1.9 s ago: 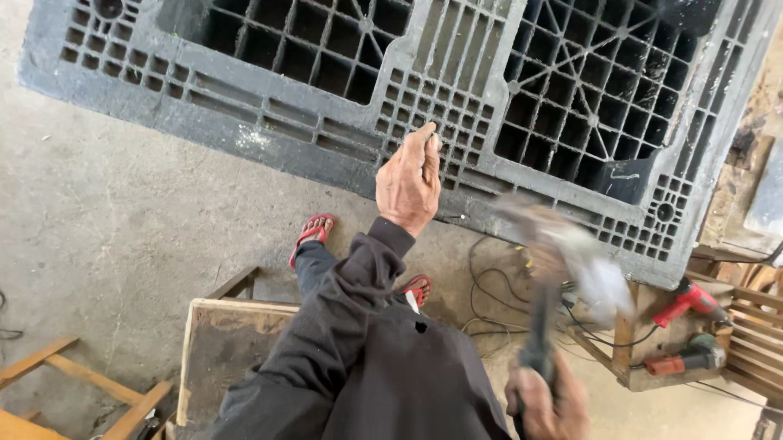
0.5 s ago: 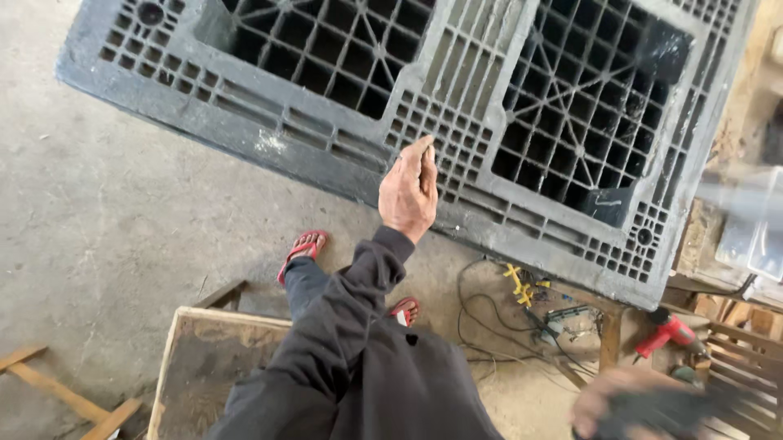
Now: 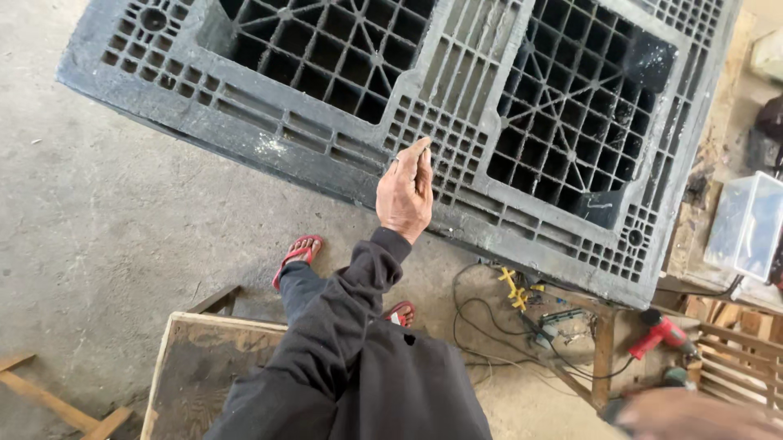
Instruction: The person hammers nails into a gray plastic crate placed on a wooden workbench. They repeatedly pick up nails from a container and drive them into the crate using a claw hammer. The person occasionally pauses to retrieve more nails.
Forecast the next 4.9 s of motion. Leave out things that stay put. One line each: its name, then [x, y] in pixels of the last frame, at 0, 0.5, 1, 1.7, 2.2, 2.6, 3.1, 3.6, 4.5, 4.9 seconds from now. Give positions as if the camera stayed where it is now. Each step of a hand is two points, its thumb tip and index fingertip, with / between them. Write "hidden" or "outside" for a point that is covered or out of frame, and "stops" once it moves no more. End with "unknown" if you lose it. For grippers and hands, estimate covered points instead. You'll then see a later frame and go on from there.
claw hammer with black grip: [624, 416] [671, 406] [470, 283] [428, 317] [389, 309] [389, 309] [404, 319] [404, 309] [513, 327] [506, 425]
handful of dark nails: [420, 163] [418, 146] [400, 149] [346, 201] [349, 203] [353, 207] [353, 206] [354, 205] [336, 118] [335, 122]
left hand: [426, 158]/[426, 140] [420, 148]/[418, 130] [407, 131]/[410, 144] [364, 210]/[373, 201] [366, 212]/[377, 204] [368, 219]/[377, 212] [369, 219]/[379, 209] [373, 217]/[381, 208] [348, 113]/[342, 100] [349, 112]/[342, 109]
right hand: [724, 420]/[698, 389] [580, 401]/[575, 364] [465, 326]/[469, 335] [386, 361]/[383, 366] [360, 353]/[358, 362] [359, 359]/[356, 367] [361, 371]/[362, 373] [370, 365]/[374, 368] [467, 367]/[432, 342] outside/[514, 410]

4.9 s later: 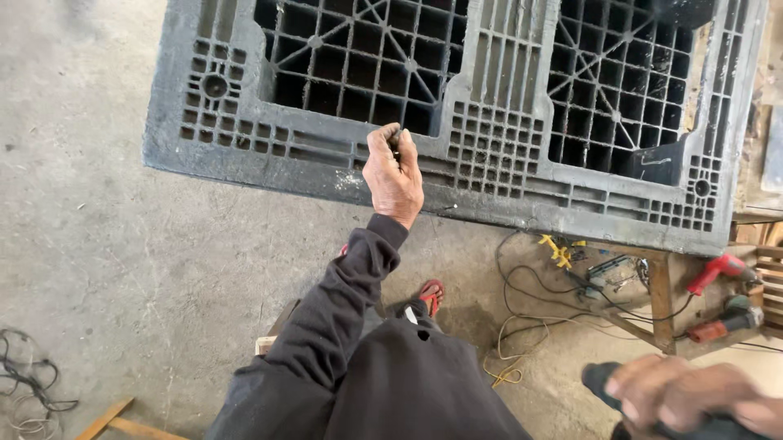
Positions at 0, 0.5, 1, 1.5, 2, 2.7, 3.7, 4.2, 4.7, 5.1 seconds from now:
claw hammer with black grip: [661, 409] [678, 412] [704, 420] [508, 257] [507, 277] [512, 304] [508, 303] [511, 302] [544, 317] [528, 305]
handful of dark nails: [395, 145] [387, 146] [385, 143] [403, 209] [418, 262] [431, 229] [457, 224] stops
single nail: hidden hidden hidden hidden hidden [461, 247] [489, 230] stops
left hand: [408, 134]/[399, 131] [397, 131]/[393, 132] [391, 124]/[391, 127] [376, 111]/[392, 126] [411, 250]/[419, 237] [452, 231]/[452, 232] [475, 233]/[478, 223] [475, 233]/[479, 225] [478, 232]/[484, 222] [478, 230]/[484, 220]
right hand: [713, 427]/[667, 395] [720, 403]/[677, 382] [622, 344]/[598, 339] [507, 301]/[505, 316] [503, 321]/[496, 332] [498, 342]/[494, 349] [498, 354]/[493, 362] [512, 364]/[507, 371] [529, 364]/[522, 367] [520, 354]/[521, 363]

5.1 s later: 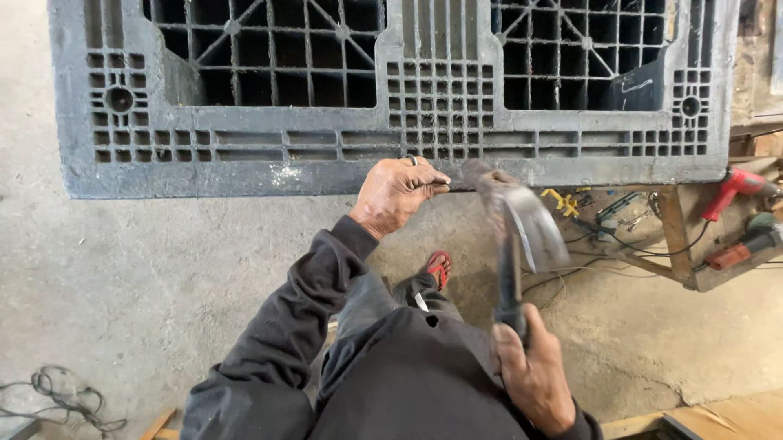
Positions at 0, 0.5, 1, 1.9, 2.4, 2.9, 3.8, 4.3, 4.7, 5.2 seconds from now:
claw hammer with black grip: [509, 263] [528, 246] [506, 242] [724, 249] [531, 261] [618, 175] [447, 130] [486, 203] [582, 177] [614, 120]
handful of dark nails: [422, 186] [374, 117] [367, 121] [368, 112] [389, 116] [353, 135] [316, 111] [307, 103] [300, 96] [431, 129]
left hand: [442, 191]/[447, 179] [379, 100]/[376, 83] [372, 106]/[363, 90] [369, 101]/[364, 85] [417, 103]/[423, 97] [357, 126]/[357, 113] [310, 82]/[305, 75] [290, 70]/[283, 66] [285, 78]/[285, 77] [442, 124]/[441, 115]
right hand: [504, 316]/[509, 324] [531, 315]/[524, 303] [529, 304]/[525, 282] [657, 312]/[637, 287] [560, 352]/[542, 328] [601, 187]/[591, 160] [390, 190]/[380, 164] [496, 134]/[516, 149] [709, 189]/[696, 177] outside

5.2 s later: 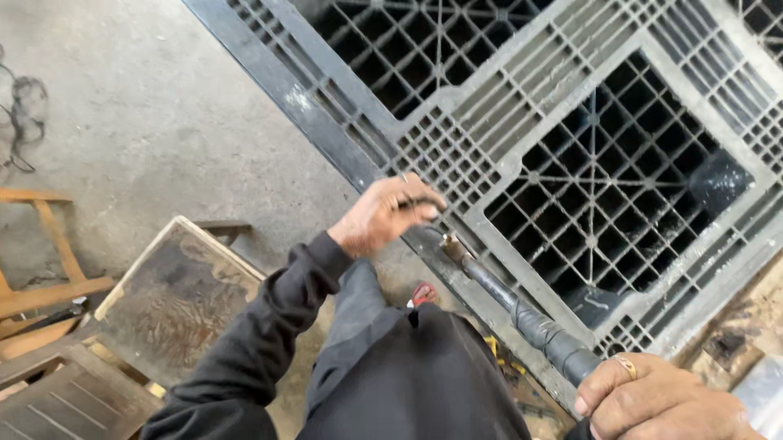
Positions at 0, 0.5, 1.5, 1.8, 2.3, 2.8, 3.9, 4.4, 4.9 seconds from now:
claw hammer with black grip: [520, 312] [541, 334] [436, 310] [401, 343] [362, 339] [355, 344] [359, 330] [358, 333] [363, 371]
handful of dark nails: [416, 203] [434, 233] [330, 276] [318, 279] [332, 239] [366, 212] [375, 237] stops
single nail: hidden hidden hidden hidden [343, 255] [373, 245] [389, 255] stops
left hand: [425, 207]/[432, 202] [432, 266]/[439, 263] [337, 256]/[347, 259] [325, 257]/[329, 262] [347, 235]/[352, 244] [375, 232]/[380, 225] [381, 253]/[392, 250] stops
right hand: outside outside [403, 329]/[395, 324] [360, 363]/[369, 363] [316, 350]/[313, 358] [314, 357]/[309, 365] [319, 353]/[311, 360] [307, 371]/[305, 376] [307, 387]/[309, 390]

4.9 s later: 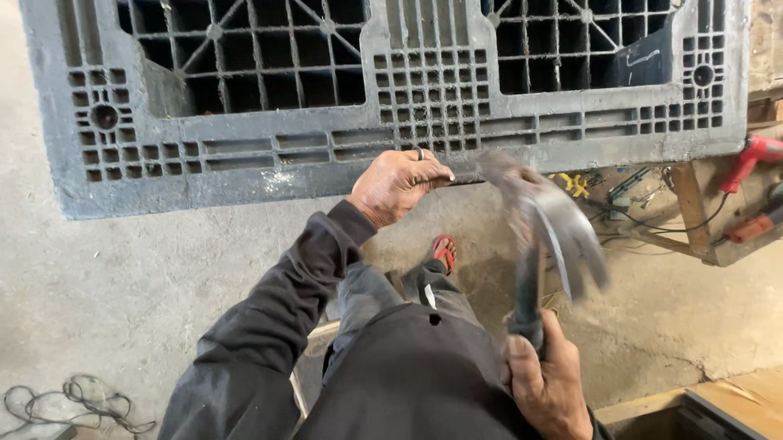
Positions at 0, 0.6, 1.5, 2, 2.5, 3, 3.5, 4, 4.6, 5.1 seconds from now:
claw hammer with black grip: [529, 271] [532, 255] [532, 251] [528, 245] [496, 244] [480, 189] [357, 198] [278, 213] [247, 261] [241, 281]
handful of dark nails: [426, 181] [425, 174] [352, 121] [352, 120] [356, 109] [330, 260] [197, 261] [133, 261] [58, 239] [117, 194]
left hand: [438, 186]/[450, 175] [444, 175]/[453, 162] [357, 109]/[339, 85] [358, 108]/[340, 84] [358, 101]/[352, 85] [308, 238]/[318, 233] [173, 241]/[180, 229] [103, 241]/[120, 243] [62, 214]/[86, 224] [136, 204]/[148, 193]
right hand: [508, 322]/[509, 323] [534, 318]/[528, 311] [539, 297]/[530, 300] [540, 294]/[532, 301] [501, 288]/[495, 298] [475, 243]/[465, 246] [356, 260]/[360, 261] [291, 262]/[304, 269] [230, 310]/[239, 311] [213, 331]/[217, 337]

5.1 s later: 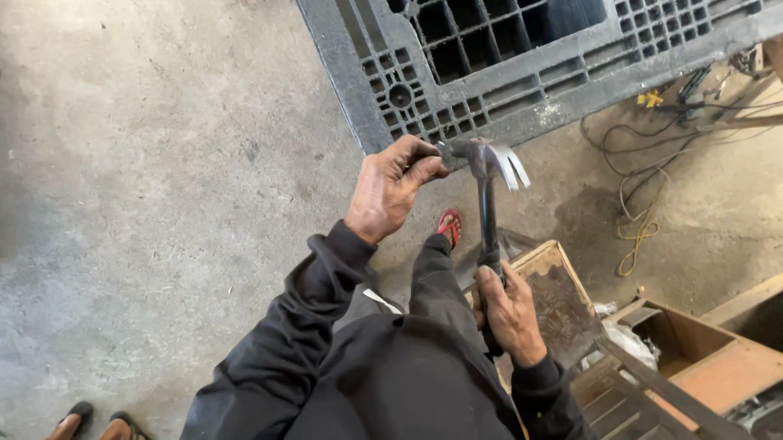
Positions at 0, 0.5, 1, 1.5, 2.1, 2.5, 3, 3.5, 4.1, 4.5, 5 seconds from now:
claw hammer with black grip: [488, 226] [500, 231] [491, 229] [494, 235] [509, 240] [539, 251] [513, 239] [508, 234] [529, 235] [540, 228] [752, 319]
handful of dark nails: [412, 163] [420, 167] [420, 170] [421, 171] [424, 173] [428, 174] [425, 174] [424, 171] [428, 169] [394, 93] [358, 105]
single nail: [440, 153] [448, 157] [448, 159] [450, 158] [453, 161] [456, 162] [454, 161] [449, 160] [458, 159] [448, 156] [448, 156]
left hand: [438, 164]/[437, 154] [440, 167]/[441, 155] [438, 166]/[441, 153] [441, 167]/[443, 153] [444, 170]/[448, 157] [445, 172]/[451, 161] [443, 168]/[450, 158] [447, 168]/[449, 158] [447, 167]/[450, 158] [400, 100]/[390, 78] [364, 99]/[357, 86]
right hand: [485, 274]/[479, 283] [500, 278]/[494, 284] [495, 275]/[493, 285] [497, 279]/[494, 288] [511, 290]/[511, 295] [526, 299]/[523, 300] [527, 291]/[530, 298] [527, 295]/[529, 299] [531, 282]/[529, 279] [542, 290]/[543, 292] [597, 280]/[577, 263]

